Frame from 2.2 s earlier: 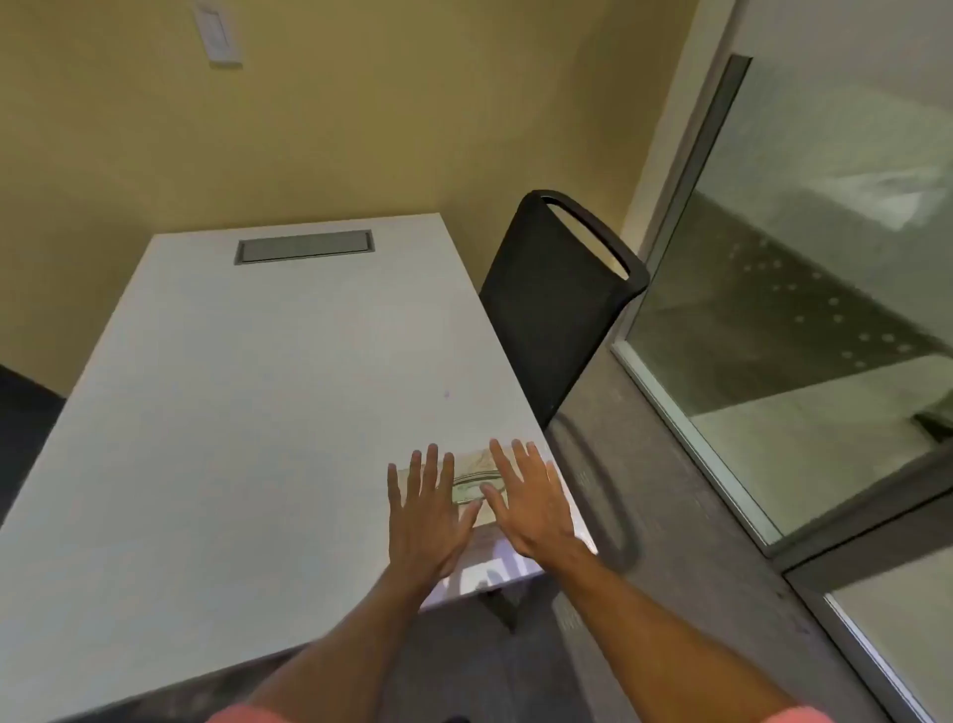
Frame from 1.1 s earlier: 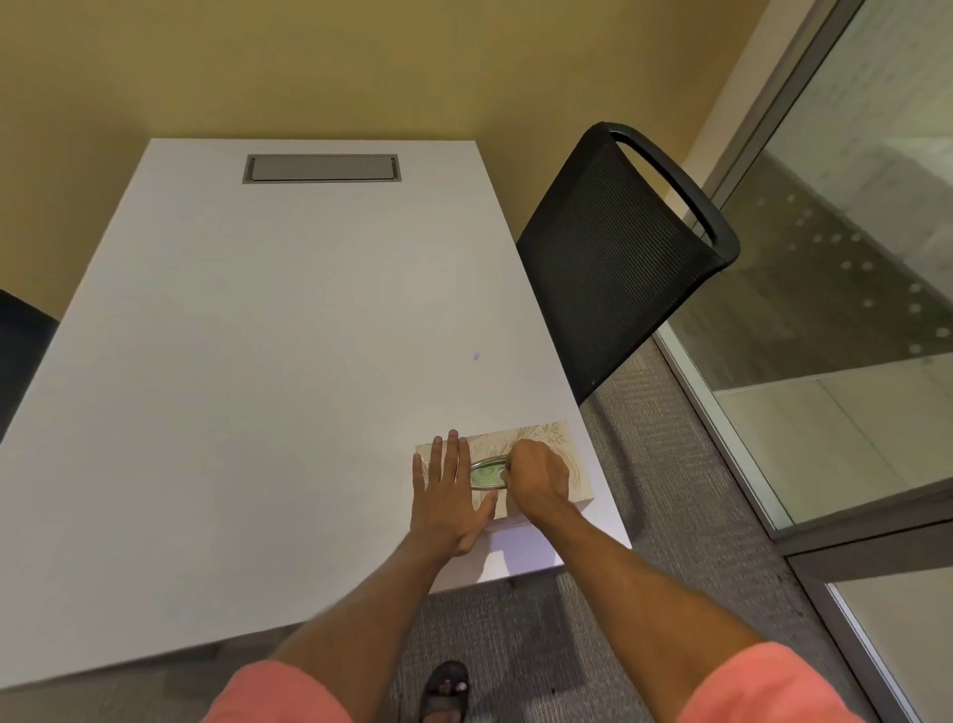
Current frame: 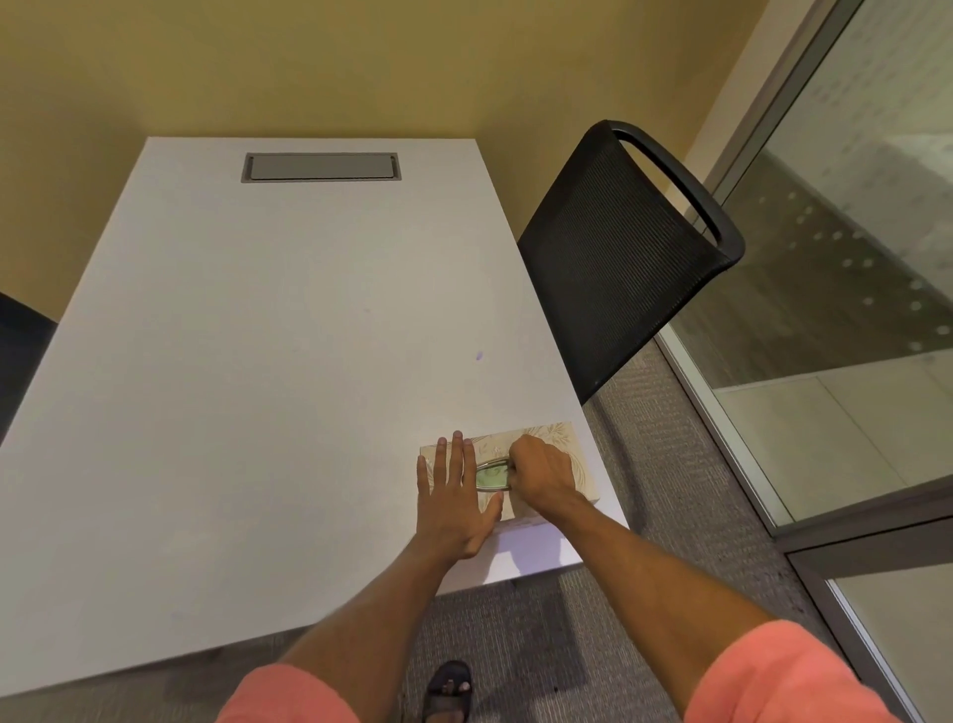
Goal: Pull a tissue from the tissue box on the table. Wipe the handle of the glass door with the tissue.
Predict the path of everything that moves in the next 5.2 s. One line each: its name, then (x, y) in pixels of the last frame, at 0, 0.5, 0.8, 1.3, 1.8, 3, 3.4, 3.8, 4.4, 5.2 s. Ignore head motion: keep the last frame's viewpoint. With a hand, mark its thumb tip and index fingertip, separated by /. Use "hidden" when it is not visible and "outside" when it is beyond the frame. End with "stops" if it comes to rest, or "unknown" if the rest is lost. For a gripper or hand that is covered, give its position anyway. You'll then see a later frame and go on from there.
white tissue: hidden hidden hidden hidden (541, 421) outside outside outside outside outside
left hand: (497, 486)/(463, 435) (498, 488)/(463, 436) (498, 488)/(463, 435) (498, 488)/(463, 437) (504, 469)/(482, 434) outside outside outside outside outside
right hand: (517, 464)/(518, 465) (517, 460)/(521, 460) (522, 464)/(526, 467) (524, 470)/(515, 466) (566, 413)/(565, 410) outside outside outside outside outside

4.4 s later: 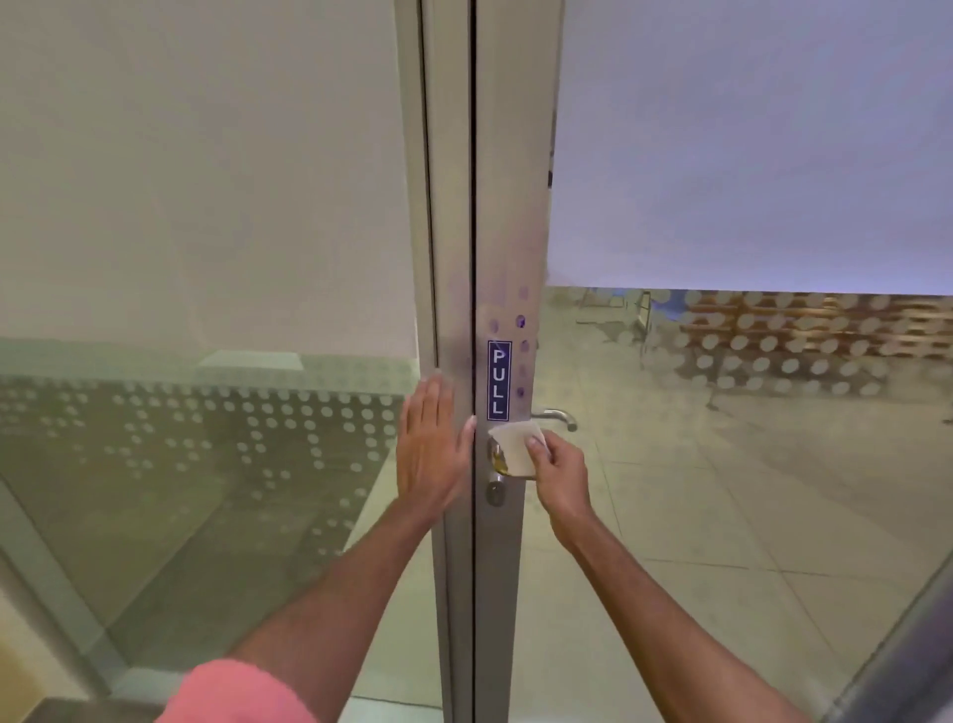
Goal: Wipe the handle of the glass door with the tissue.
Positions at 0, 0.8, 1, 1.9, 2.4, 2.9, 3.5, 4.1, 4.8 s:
white tissue: (517, 447) (495, 465) (501, 456) (556, 470) (559, 466) (564, 463) (574, 465) (572, 466) (518, 469)
left hand: (470, 417)/(443, 378) (486, 355)/(461, 303) stops
right hand: (531, 441)/(517, 437) (494, 504)/(493, 467) (508, 509)/(490, 459) (574, 502)/(548, 461) (593, 504)/(559, 456) (581, 483)/(564, 458) (578, 468)/(576, 458) (574, 473)/(574, 454) (516, 486)/(508, 465)

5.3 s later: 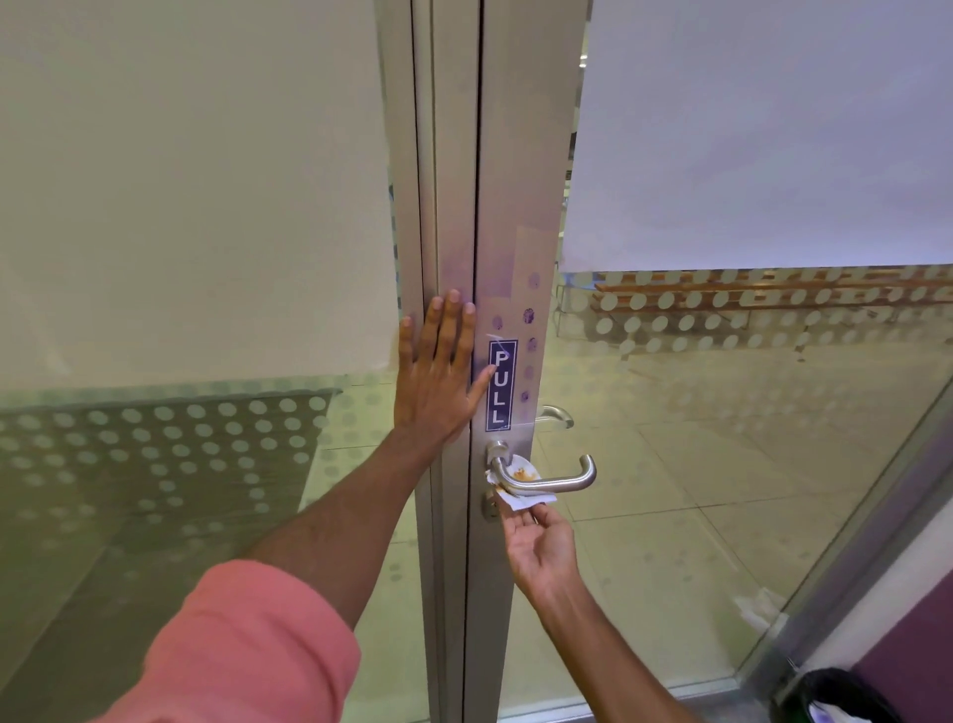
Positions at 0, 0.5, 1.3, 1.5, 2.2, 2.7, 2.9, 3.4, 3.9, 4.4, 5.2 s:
white tissue: (521, 483) (561, 482) (581, 477) (575, 477) (571, 461) (555, 481) (516, 475) (498, 464) (507, 451) (508, 450) (498, 457)
right hand: (524, 503)/(512, 482) (570, 500)/(559, 477) (593, 487)/(582, 468) (603, 465)/(575, 455) (579, 477)/(573, 447) (535, 511)/(538, 472) (511, 520)/(503, 473) (497, 488)/(492, 455) (484, 479)/(487, 434) (478, 519)/(472, 463) (491, 519)/(488, 457)

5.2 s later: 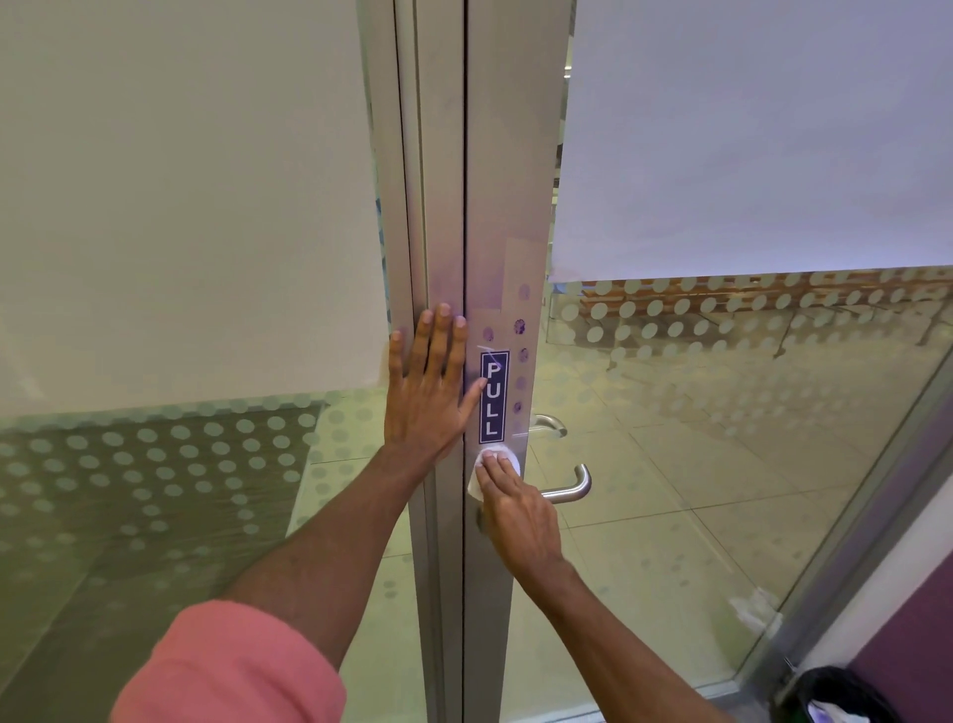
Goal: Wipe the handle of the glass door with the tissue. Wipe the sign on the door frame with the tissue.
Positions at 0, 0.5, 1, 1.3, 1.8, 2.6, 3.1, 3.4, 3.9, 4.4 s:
white tissue: (493, 470) (565, 482) (574, 483) (534, 525) (526, 576) (524, 509) (529, 301) (523, 322) (529, 308) (510, 319)
left hand: (486, 375)/(451, 313) (485, 376)/(452, 316) (486, 377)/(451, 314) (498, 495)/(475, 489) (513, 551)/(527, 563) (499, 448)/(492, 437) (459, 309)/(427, 242) (454, 322)/(429, 253) (471, 314)/(447, 255) (466, 313)/(444, 256)
right hand: (487, 533)/(483, 470) (577, 536)/(548, 486) (561, 498)/(554, 508) (531, 551)/(516, 522) (544, 558)/(552, 525) (533, 490)/(531, 486) (540, 348)/(535, 287) (524, 366)/(521, 309) (505, 344)/(523, 295) (492, 366)/(499, 319)

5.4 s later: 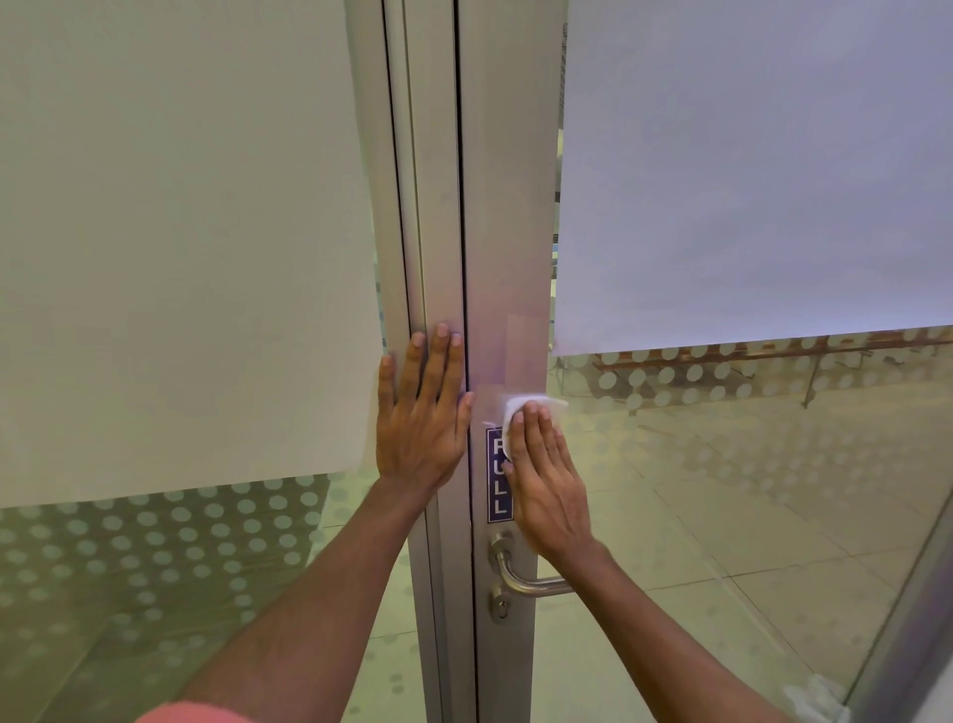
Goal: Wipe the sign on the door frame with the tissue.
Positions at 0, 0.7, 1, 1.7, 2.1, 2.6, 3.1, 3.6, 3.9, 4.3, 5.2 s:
white tissue: (529, 419) (530, 355) (537, 418) (503, 410) (518, 454) (526, 428) (523, 412) (521, 503) (511, 457) (512, 478) (506, 438)
right hand: (508, 449)/(523, 401) (508, 394)/(525, 349) (514, 458)/(532, 409) (500, 456)/(496, 406) (514, 507)/(510, 455) (511, 504)/(516, 438) (519, 492)/(518, 417) (531, 578)/(520, 495) (498, 541)/(505, 458) (518, 552)/(509, 472) (491, 526)/(501, 438)

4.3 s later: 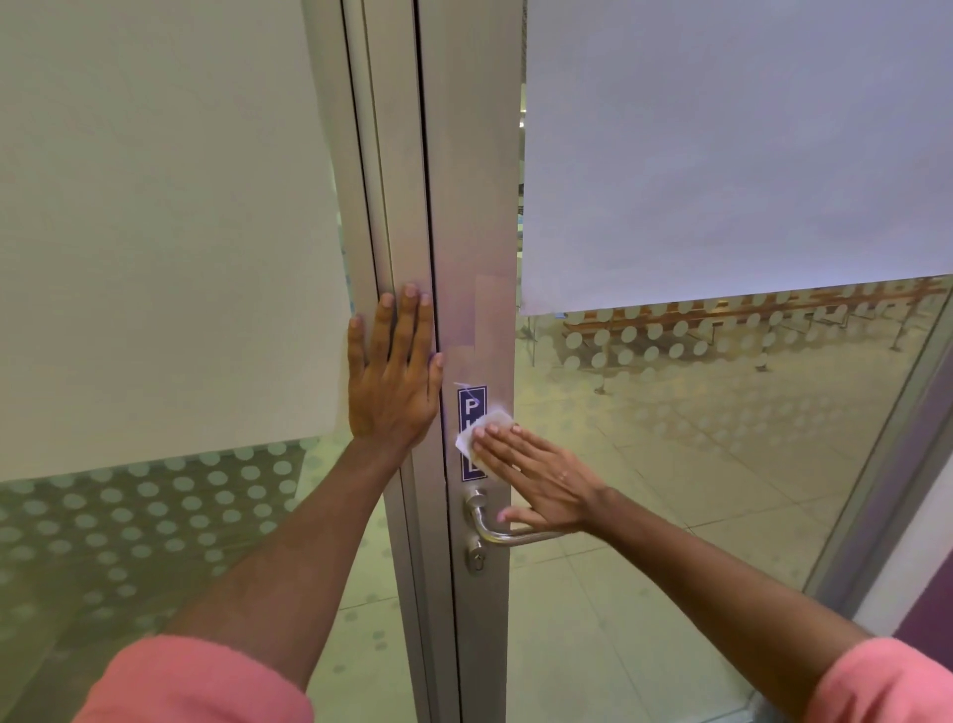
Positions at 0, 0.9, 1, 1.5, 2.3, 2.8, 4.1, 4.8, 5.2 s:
white tissue: (484, 437) (477, 398) (475, 404) (470, 436) (488, 429) (485, 419) (489, 435) (491, 379) (485, 524)
left hand: (433, 349)/(413, 295) (433, 350)/(412, 296) (432, 348)/(412, 294) (431, 351)/(412, 296) (433, 351)/(412, 297) (432, 350)/(413, 295) (432, 350)/(413, 296) (434, 367)/(407, 312) (456, 534)/(475, 524)
right hand: (491, 505)/(481, 431) (464, 481)/(473, 398) (453, 484)/(465, 402) (494, 459)/(466, 420) (487, 441)/(454, 414) (480, 442)/(469, 399) (494, 464)/(454, 451) (499, 410)/(464, 373) (463, 564)/(447, 517)

